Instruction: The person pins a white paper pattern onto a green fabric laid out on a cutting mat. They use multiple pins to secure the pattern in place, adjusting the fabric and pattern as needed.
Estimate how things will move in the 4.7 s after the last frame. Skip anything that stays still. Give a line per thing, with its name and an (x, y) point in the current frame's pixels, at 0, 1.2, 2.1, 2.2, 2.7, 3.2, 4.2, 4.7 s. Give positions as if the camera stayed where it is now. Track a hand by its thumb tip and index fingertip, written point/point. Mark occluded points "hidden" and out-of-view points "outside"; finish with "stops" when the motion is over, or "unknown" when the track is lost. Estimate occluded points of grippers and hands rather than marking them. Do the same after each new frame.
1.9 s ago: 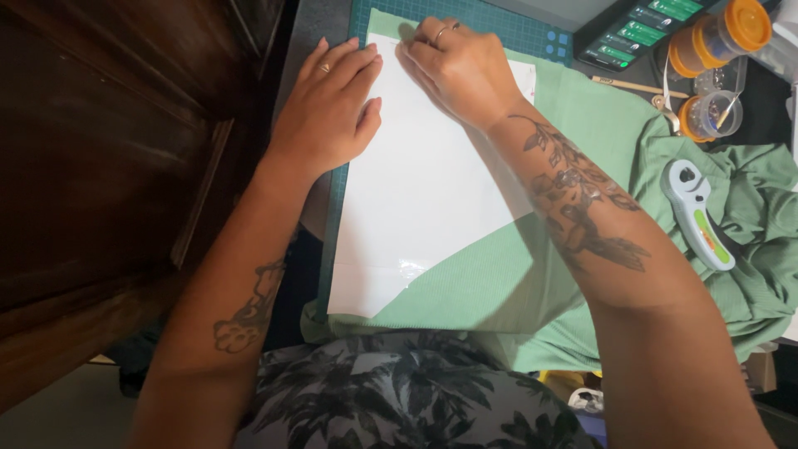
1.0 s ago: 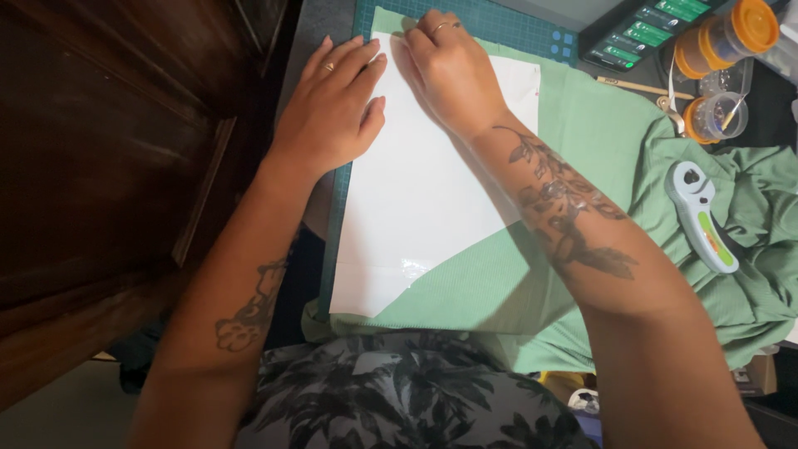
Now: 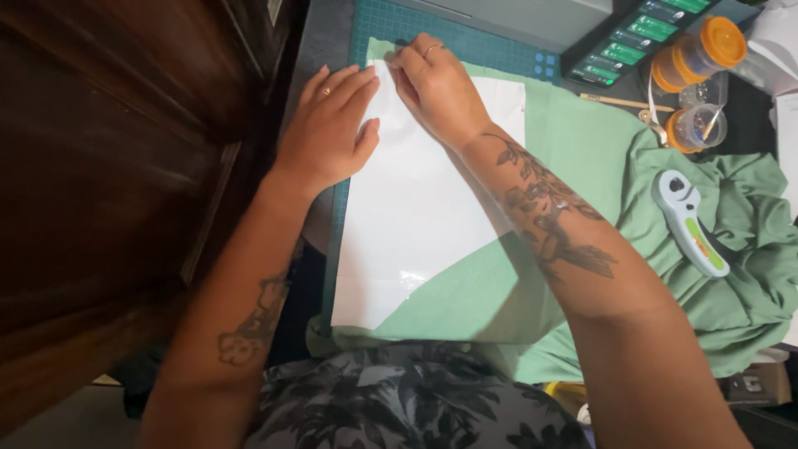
green ribbed fabric: (595, 200) (595, 200) (595, 200) (595, 200) (595, 200) (595, 200) (587, 231) (588, 239)
left hand: (372, 123)/(376, 84) (374, 121)/(375, 83) (372, 118)/(374, 83) (372, 118)/(374, 83) (355, 105)/(357, 74) (282, 280)/(283, 280) (342, 337)/(338, 321) (328, 338)/(324, 328)
right hand: (393, 65)/(394, 64) (398, 76)/(396, 69) (406, 85)/(389, 71) (406, 85)/(388, 72) (448, 109)/(444, 90) (446, 287)/(442, 244) (407, 304)/(398, 271) (411, 305)/(402, 279)

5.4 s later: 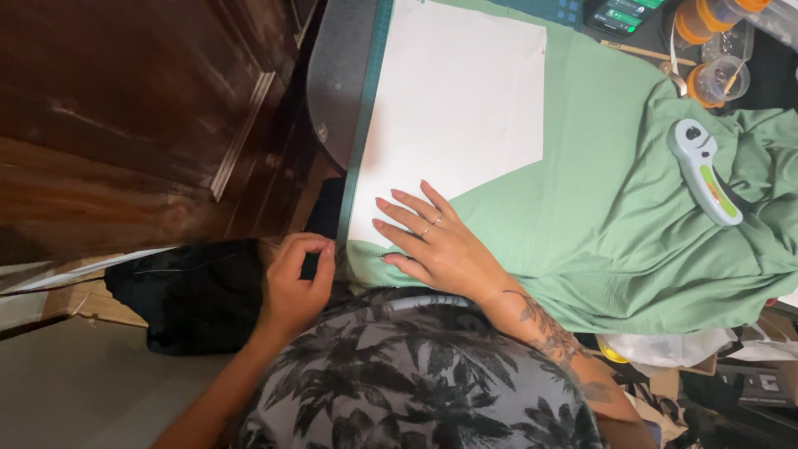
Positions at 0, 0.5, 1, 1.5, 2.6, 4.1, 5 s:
left hand: (327, 242)/(329, 249) (322, 205)/(316, 200) (334, 135)/(335, 120) (406, 79)/(389, 27) (445, 66)/outside (362, 272)/(354, 263) (340, 257)/(330, 243)
right hand: (378, 259)/(373, 227) (445, 243)/(453, 196) (555, 236)/(576, 204) (523, 208)/(554, 154) (502, 80)/(544, 41) (394, 251)/(384, 234) (395, 231)/(389, 222)

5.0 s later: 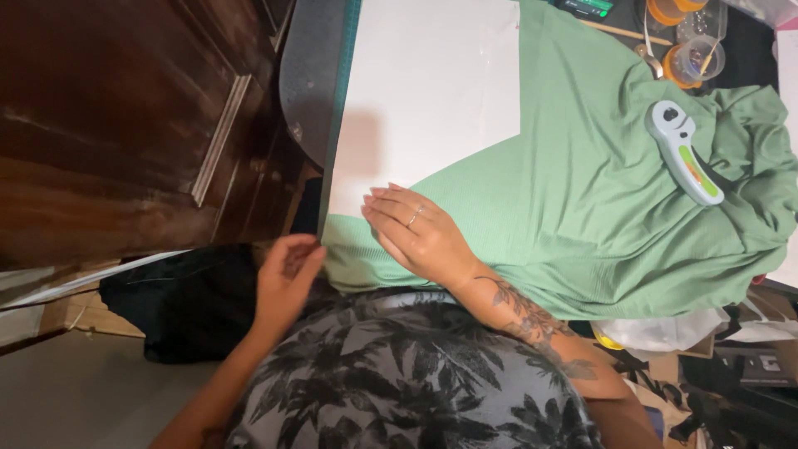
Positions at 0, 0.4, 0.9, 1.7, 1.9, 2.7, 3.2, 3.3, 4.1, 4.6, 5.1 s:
left hand: (324, 254)/(314, 241) (320, 247)/(317, 249) (326, 241)/(327, 220) (329, 237)/(326, 210) (320, 228)/(316, 205) (309, 222)/(307, 212) (317, 227)/(321, 215) (315, 229)/(320, 216) (329, 229)/(332, 215) stops
right hand: (371, 223)/(365, 214) (357, 235)/(361, 211) (351, 230)/(343, 193) (369, 234)/(368, 182) (477, 179)/(485, 135) (685, 66)/(691, 63) (691, 63)/(680, 58) (690, 63)/(680, 59) (695, 54)/(700, 59) (691, 57)/(688, 57) outside

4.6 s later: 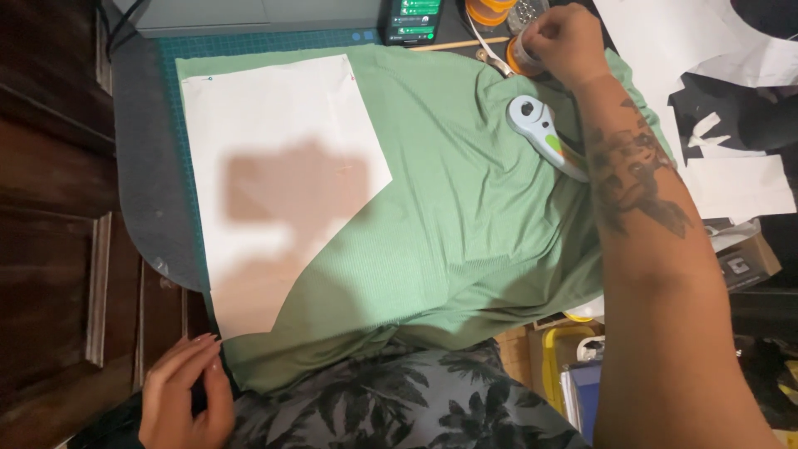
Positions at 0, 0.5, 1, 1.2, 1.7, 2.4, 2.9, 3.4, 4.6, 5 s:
thin sewing pin: hidden hidden hidden hidden (543, 20) (462, 237) (344, 295) (215, 329) (236, 341) (237, 338)
left hand: (215, 357)/(218, 340) (219, 356)/(218, 337) (225, 374)/(224, 348) (221, 372)/(222, 354) (223, 368)/(223, 348) (191, 357)/(189, 346) (225, 341)/(201, 335) (243, 320)/(230, 315) (240, 320)/(233, 321) (239, 321)/(235, 320)
right hand: (535, 37)/(531, 38) outside/(599, 20) (553, 31)/(554, 32) (529, 40)/(538, 35) (549, 13)/(549, 19) (457, 230)/(460, 222) (339, 300)/(342, 286) (231, 326)/(219, 330) (249, 347)/(245, 349) (254, 343)/(245, 340)

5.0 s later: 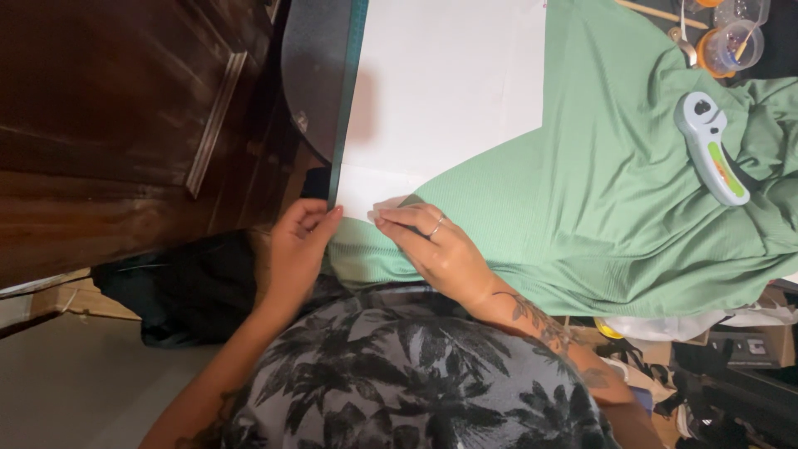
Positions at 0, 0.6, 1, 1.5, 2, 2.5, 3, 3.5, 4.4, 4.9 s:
thin sewing pin: (374, 218) (369, 201) (378, 215) (363, 220) (359, 221) (361, 223) (364, 213) (367, 222) stops
left hand: (336, 209)/(329, 208) (341, 206)/(337, 203) (341, 208)/(337, 201) (342, 211)/(339, 200) (344, 211)/(340, 201) (343, 211)/(337, 201) (344, 212)/(338, 199) stops
right hand: (390, 229)/(378, 224) (385, 215)/(368, 203) (393, 229)/(380, 220) (379, 237)/(366, 229) (377, 237)/(370, 229) (368, 226)/(366, 225) (373, 220)/(372, 218) (380, 230)/(371, 228) (363, 237)/(370, 220) (370, 223)/(379, 221)

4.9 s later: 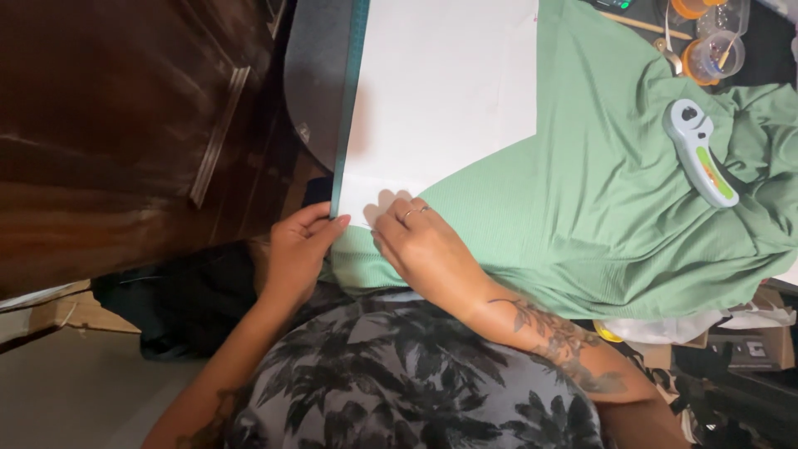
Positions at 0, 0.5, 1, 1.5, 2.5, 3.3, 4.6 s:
right hand: (372, 229)/(381, 227) (372, 227)/(379, 230) (369, 227)/(372, 223) (377, 232)/(378, 223) (365, 222)/(371, 218) (367, 223)/(372, 216) (366, 226)/(372, 194)

